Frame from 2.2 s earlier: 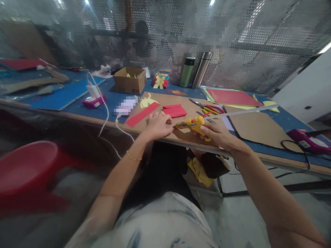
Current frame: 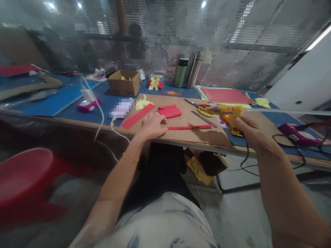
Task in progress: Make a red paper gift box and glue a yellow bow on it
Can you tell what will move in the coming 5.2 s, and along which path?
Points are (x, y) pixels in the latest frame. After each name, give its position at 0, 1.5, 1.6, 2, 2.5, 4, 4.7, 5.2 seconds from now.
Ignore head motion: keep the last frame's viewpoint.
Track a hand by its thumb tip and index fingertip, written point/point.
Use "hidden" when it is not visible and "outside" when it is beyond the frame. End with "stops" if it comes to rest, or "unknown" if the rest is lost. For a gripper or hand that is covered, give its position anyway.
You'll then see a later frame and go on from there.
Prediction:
narrow red paper strip: (190, 127) (185, 114) (189, 103) (186, 98) (187, 104) (186, 108) (185, 107) (183, 106)
folded red paper box: (170, 111) (170, 110) (170, 109) (171, 105) (171, 104) (175, 110) stops
left hand: (164, 129)/(165, 126) (168, 110)/(166, 102) unknown

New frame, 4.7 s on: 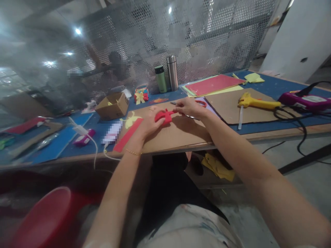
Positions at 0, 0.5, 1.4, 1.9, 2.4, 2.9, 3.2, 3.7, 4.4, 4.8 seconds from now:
narrow red paper strip: (172, 112) (170, 112) (169, 112) (169, 113) (168, 113) (167, 114) (167, 114) (167, 115) (167, 113) (194, 99)
left hand: (163, 119)/(166, 112) (161, 114)/(159, 116) (160, 115)/(161, 118) (160, 116)/(161, 118) (161, 116)/(162, 118) (161, 114)/(162, 118) (161, 114)/(162, 118) (161, 115)/(163, 118) (161, 114)/(162, 117) (161, 111)/(162, 114)
right hand: (173, 111)/(178, 114) (170, 109)/(173, 113) (169, 110)/(174, 113) (169, 111)/(175, 114) (165, 114)/(170, 116) (163, 115)/(171, 118) (164, 115)/(171, 118) (164, 116)/(170, 117) (165, 113)/(169, 116) (170, 104)/(169, 108)

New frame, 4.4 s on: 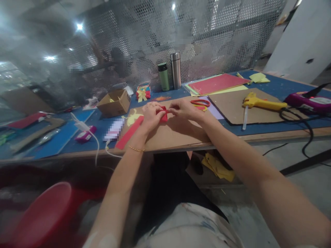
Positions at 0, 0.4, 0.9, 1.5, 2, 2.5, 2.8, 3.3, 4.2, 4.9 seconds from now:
narrow red paper strip: (170, 112) (198, 97) (188, 67) (191, 78) (183, 114) (180, 122) (181, 126) (178, 126) (175, 122) (173, 117)
folded red paper box: (163, 116) (165, 112) (171, 104) (173, 113) (172, 115) (169, 112) (169, 111) (167, 108) (165, 102) (162, 100)
left hand: (163, 112)/(164, 115) (164, 109)/(164, 112) (171, 94)/(172, 96) (170, 101)/(171, 105) (168, 103)/(166, 108) (165, 103)/(165, 107) (164, 103)/(165, 107) unknown
right hand: (168, 111)/(172, 114) (173, 102)/(172, 106) (176, 90)/(176, 93) (173, 96)/(173, 100) (171, 102)/(170, 105) (169, 106)/(169, 110) (169, 107)/(168, 109) (172, 106)/(167, 106) (166, 114)/(171, 117) (165, 112)/(173, 115)

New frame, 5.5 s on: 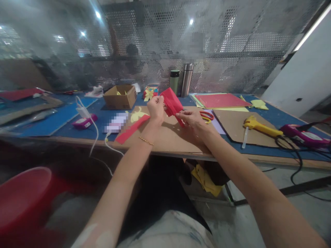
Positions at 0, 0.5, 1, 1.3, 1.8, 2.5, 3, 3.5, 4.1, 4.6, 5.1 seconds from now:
narrow red paper strip: (179, 121) (180, 120) (180, 120) (181, 120) (180, 120) (183, 119) (181, 121) (181, 121) (187, 110) (188, 108) (191, 103)
folded red paper box: (171, 102) (171, 101) (171, 103) (172, 103) (171, 102) (171, 103) (171, 108) (171, 111) (177, 111) stops
left hand: (163, 96)/(163, 100) (163, 96)/(162, 101) (163, 99)/(162, 100) (171, 100)/(165, 99) (171, 100)/(165, 101) (169, 100)/(165, 101) (174, 104)/(166, 104) (174, 106)/(168, 103) (172, 105)/(175, 102) (178, 112)/(179, 112) (178, 112)/(178, 112)
right hand: (172, 114)/(179, 119) (174, 113)/(179, 118) (175, 116)/(180, 120) (176, 116)/(180, 119) (175, 115)/(178, 120) (181, 107)/(182, 112) (177, 114)/(169, 109) (176, 116)/(168, 114) (181, 108)/(177, 110) (180, 111)/(178, 112) (181, 106)/(181, 110)

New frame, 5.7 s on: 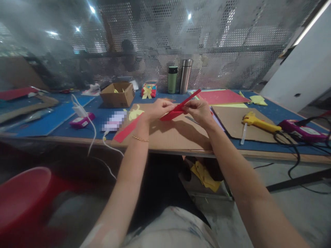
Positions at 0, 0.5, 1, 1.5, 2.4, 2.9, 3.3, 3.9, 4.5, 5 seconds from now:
narrow red paper strip: (188, 99) (188, 100) (189, 101) (184, 94) (187, 98) (184, 95) (183, 95) (171, 85) (170, 90) (179, 90)
folded red paper box: (172, 114) (172, 115) (170, 115) (169, 113) (172, 113) (171, 109) (170, 111) (164, 109) (164, 111) (166, 113)
red and yellow scissors: (206, 113) (206, 113) (206, 113) (206, 113) (206, 113) (206, 113) (197, 113) (200, 99) (195, 108) (197, 108)
right hand: (178, 107)/(181, 110) (179, 108)/(181, 110) (177, 110)/(179, 110) (180, 106)/(177, 106) (192, 111)/(185, 111) (225, 115)/(220, 117) (191, 111)/(193, 112) (188, 109)/(184, 100) (184, 113)/(186, 110) (184, 113)/(185, 111)

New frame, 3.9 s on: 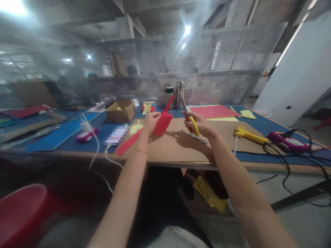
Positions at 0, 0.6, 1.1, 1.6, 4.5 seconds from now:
narrow red paper strip: (169, 104) (167, 108) (175, 108) (176, 108) hidden
folded red paper box: (162, 124) (163, 126) (164, 128) (165, 127) (169, 126)
red and yellow scissors: (190, 118) (186, 124) (188, 124) (187, 125) hidden
left hand: (166, 114)/(164, 117) (167, 115)/(165, 118) (170, 118)/(168, 121) (172, 119)/(170, 120) (174, 118)/(174, 120)
right hand: (184, 124)/(180, 117) (180, 127)/(182, 125) (180, 128)/(182, 126) (180, 128)/(181, 128) unknown

